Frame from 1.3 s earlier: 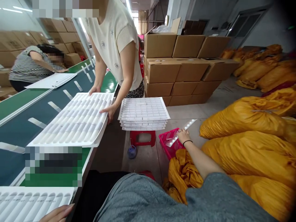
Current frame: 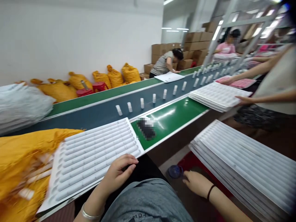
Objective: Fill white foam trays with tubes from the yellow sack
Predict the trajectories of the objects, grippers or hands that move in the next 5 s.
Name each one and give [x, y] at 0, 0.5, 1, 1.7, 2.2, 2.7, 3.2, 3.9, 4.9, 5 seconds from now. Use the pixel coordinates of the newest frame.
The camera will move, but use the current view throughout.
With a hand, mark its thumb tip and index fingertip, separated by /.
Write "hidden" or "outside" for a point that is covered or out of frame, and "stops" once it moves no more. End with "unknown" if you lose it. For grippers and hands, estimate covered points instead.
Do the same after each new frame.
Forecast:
white tube body: hidden hidden [118, 118] [66, 143] [62, 147] [104, 121] [120, 115] [79, 116] stops
white tube cap: hidden hidden [14, 171] [28, 156] [47, 158] [99, 121] [120, 111] [78, 111] stops
white tube cap: hidden hidden hidden [8, 190] [8, 190] [8, 190] [15, 190] [16, 174] [24, 185] [45, 178]
white tube body: hidden hidden hidden hidden hidden hidden hidden [70, 152] [57, 165] [69, 163]
left hand: [133, 166]/[139, 164] [34, 177]/[43, 173] [30, 174]/[33, 171] [55, 159]/[52, 162] [70, 162]/[72, 157] [47, 178]/[49, 171] [23, 192]/[27, 187] [36, 174]/[36, 171] [57, 178]/[54, 174] [67, 176]/[65, 168]
right hand: [176, 170]/[175, 168] [119, 123]/[120, 122] [121, 120]/[122, 118] [84, 144]/[82, 142] [83, 150]/[77, 148] [106, 124]/[106, 121] [122, 116]/[125, 116] [80, 147]/[81, 145] [70, 165]/[62, 163] [80, 164]/[75, 162]

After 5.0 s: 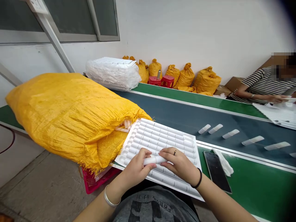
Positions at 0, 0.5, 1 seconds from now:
white tube cap: [149, 161] [195, 125] [197, 125]
white tube body: [162, 159] [190, 127] [193, 128]
left hand: [153, 166]/[152, 155] [124, 131]/[127, 129] [135, 140]/[135, 134]
right hand: [162, 162]/[158, 155] [189, 126]/[192, 128] [194, 145]/[190, 144]

